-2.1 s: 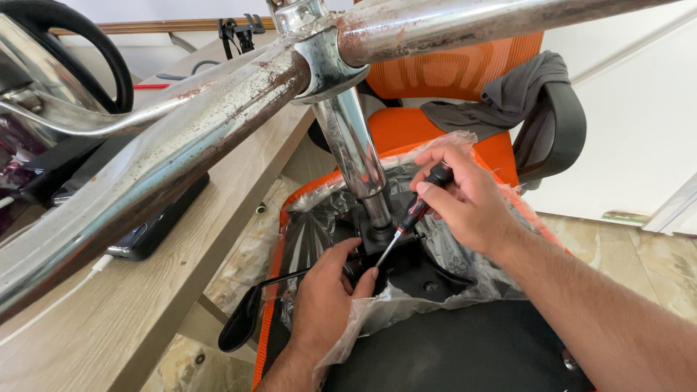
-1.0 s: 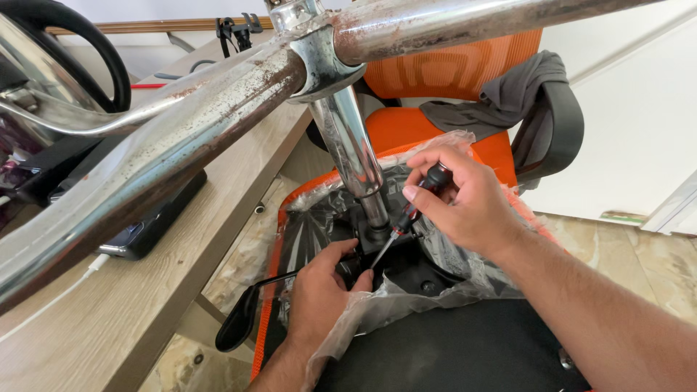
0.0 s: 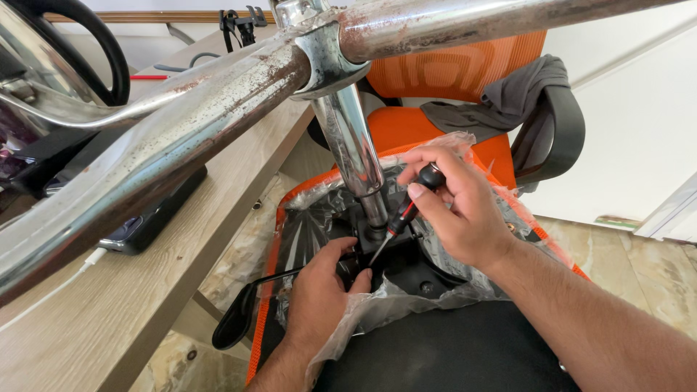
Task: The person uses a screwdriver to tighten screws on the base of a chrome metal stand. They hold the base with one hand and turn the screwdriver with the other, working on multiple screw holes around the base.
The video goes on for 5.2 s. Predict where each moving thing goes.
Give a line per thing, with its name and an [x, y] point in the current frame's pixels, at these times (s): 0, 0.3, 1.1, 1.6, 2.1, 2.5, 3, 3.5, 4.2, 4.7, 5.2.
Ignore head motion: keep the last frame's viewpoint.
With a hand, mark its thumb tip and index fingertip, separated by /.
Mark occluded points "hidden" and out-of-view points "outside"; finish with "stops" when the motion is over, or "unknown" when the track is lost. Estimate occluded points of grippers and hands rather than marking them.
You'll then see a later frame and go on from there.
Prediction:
left hand: [369, 278]/[352, 239] [373, 280]/[353, 239] [368, 264]/[353, 238] [393, 290]/[353, 238] [371, 265]/[353, 234] stops
right hand: [415, 192]/[408, 169] [422, 184]/[415, 179] [411, 183]/[417, 178] [405, 189]/[417, 177] [402, 187]/[418, 175] [403, 193]/[417, 167] [410, 187]/[412, 168] [411, 187]/[409, 159] [404, 187]/[412, 160] [410, 185]/[419, 171] [404, 190]/[425, 185]

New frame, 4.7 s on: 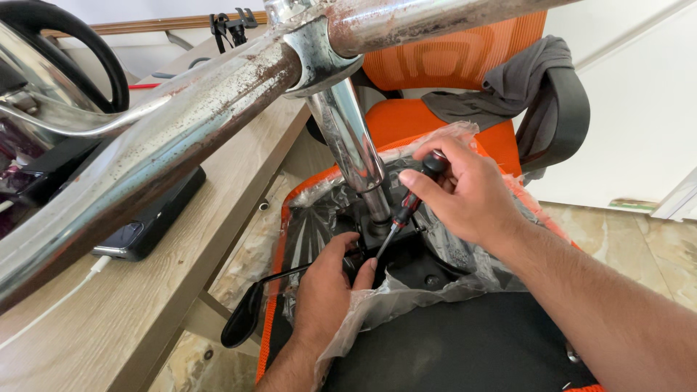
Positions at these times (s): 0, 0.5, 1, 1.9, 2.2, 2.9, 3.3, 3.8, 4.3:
black and red screwdriver: [408, 204] [410, 207] [409, 205] [400, 201] [400, 201] [401, 198] [398, 195] [399, 192] [396, 198]
left hand: [373, 266]/[353, 234] [373, 263]/[353, 231] [375, 262]/[354, 232] [376, 265]/[356, 234] [376, 264]/[355, 233] [375, 267]/[368, 244] [379, 267]/[379, 253] stops
right hand: [410, 179]/[419, 165] [404, 185]/[425, 179] [412, 177]/[410, 158] [383, 223]/[398, 216] [379, 229]/[389, 223] [390, 216]/[388, 203] [386, 215]/[392, 211] [392, 202]/[396, 188] [403, 182]/[401, 145]

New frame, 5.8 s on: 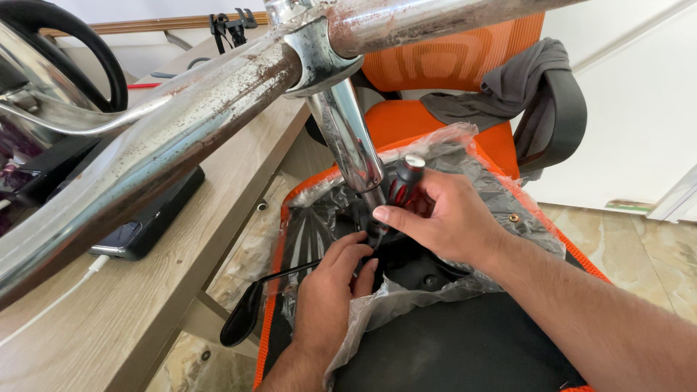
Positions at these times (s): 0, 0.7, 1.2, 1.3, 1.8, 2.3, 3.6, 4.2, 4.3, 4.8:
right hand: [385, 215]/[394, 208] [398, 193]/[395, 175] [405, 192]/[411, 160] [408, 190]/[416, 155] [409, 190]/[417, 167] [421, 179]/[429, 156] [418, 174]/[430, 152] [413, 177]/[422, 158] [414, 177]/[423, 157] [409, 177]/[423, 151]

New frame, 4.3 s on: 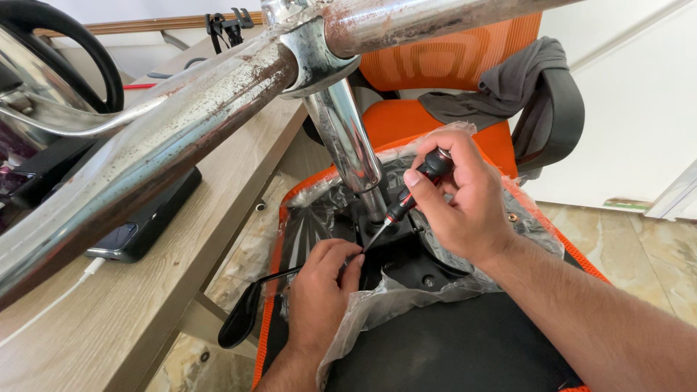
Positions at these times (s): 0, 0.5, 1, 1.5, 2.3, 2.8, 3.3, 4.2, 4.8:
right hand: [411, 177]/[421, 156] [407, 176]/[421, 151] [398, 185]/[406, 164] [416, 172]/[426, 155] [413, 175]/[428, 141] [415, 177]/[423, 166] [420, 172]/[425, 159] [412, 174]/[419, 164] [412, 177]/[419, 160]

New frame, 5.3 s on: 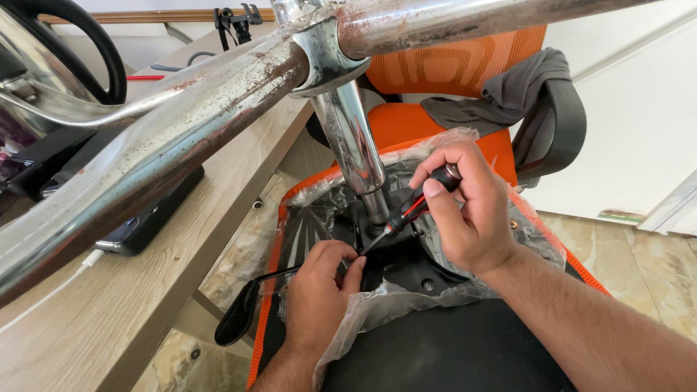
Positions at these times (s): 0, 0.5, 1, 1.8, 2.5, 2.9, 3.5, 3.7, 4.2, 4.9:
black and red screwdriver: [411, 208] [411, 208] [410, 209] [412, 212] [407, 219] [410, 221] [419, 222] [420, 219] [420, 212] [490, 160]
left hand: [363, 263]/[354, 257] [364, 263]/[358, 259] [368, 267]/[357, 252] [367, 262]/[355, 249] [370, 263]/[352, 243] [368, 264]/[352, 244] [367, 267]/[350, 245] [369, 263]/[350, 244] [368, 264]/[349, 243] [364, 250]/[346, 239]
right hand: [432, 183]/[426, 173] [423, 190]/[427, 173] [419, 187]/[427, 173] [423, 192]/[432, 176] [418, 200]/[423, 189] [414, 206]/[427, 193] [426, 210]/[430, 197] [416, 197]/[436, 189] [420, 189]/[439, 168] [523, 121]/[547, 105]

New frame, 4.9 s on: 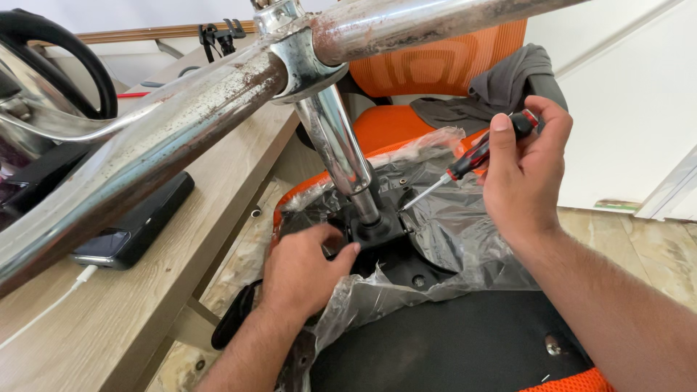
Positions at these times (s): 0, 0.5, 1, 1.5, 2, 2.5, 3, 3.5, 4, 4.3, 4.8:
black and red screwdriver: [470, 159] [442, 174] [456, 154] [443, 125] [453, 144] [437, 155] [442, 153] [432, 158] [421, 156] [396, 143] [394, 135]
left hand: [353, 252]/[336, 242] [381, 236]/[361, 212] [377, 258]/[343, 233] [378, 261]/[342, 232] [372, 262]/[339, 230] [373, 263]/[339, 230] [372, 262]/[338, 228] [371, 262]/[340, 229] [368, 263]/[339, 230] stops
right hand: [499, 120]/[521, 104] [470, 144]/[478, 132] [475, 125]/[494, 106] [449, 97]/[463, 85] [471, 120]/[482, 111] [448, 135]/[460, 121] [452, 132]/[463, 118] [434, 148]/[447, 120] [411, 162]/[415, 165] [386, 156]/[403, 152] [384, 147]/[393, 144]

